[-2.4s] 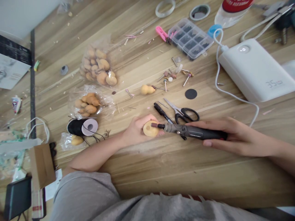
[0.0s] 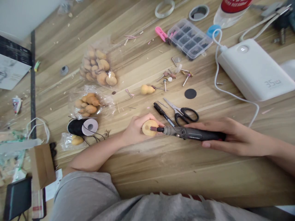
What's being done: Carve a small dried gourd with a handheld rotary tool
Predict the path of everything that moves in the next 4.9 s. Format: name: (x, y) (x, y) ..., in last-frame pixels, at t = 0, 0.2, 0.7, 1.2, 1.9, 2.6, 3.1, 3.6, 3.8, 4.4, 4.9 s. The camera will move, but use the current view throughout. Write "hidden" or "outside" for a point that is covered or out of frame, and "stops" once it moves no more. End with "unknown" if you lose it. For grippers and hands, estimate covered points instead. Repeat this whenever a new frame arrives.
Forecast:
black and gray rotary tool: (191, 133) (191, 134) (191, 131) (191, 131) (191, 130) (191, 134) (191, 135) (191, 137) (191, 131) (191, 136) (191, 139)

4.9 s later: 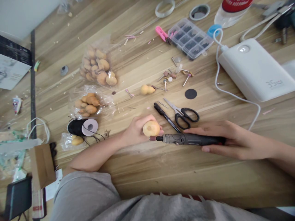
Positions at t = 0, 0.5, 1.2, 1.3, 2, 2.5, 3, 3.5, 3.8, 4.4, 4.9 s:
black and gray rotary tool: (191, 140) (191, 138) (191, 139) (191, 138) (191, 136) (191, 134) (192, 133) (191, 138) (191, 134) (191, 135) (192, 138)

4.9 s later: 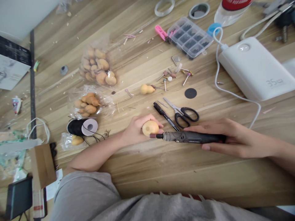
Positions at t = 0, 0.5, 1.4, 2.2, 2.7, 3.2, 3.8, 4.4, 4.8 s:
black and gray rotary tool: (191, 138) (192, 132) (192, 137) (191, 136) (192, 132) (192, 135) (192, 132) (192, 137) (191, 134)

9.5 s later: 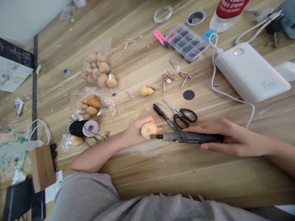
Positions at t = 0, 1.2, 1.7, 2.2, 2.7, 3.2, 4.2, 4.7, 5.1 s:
black and gray rotary tool: (190, 138) (191, 133) (190, 138) (190, 132) (190, 137) (190, 131) (190, 137) (190, 133) (190, 135)

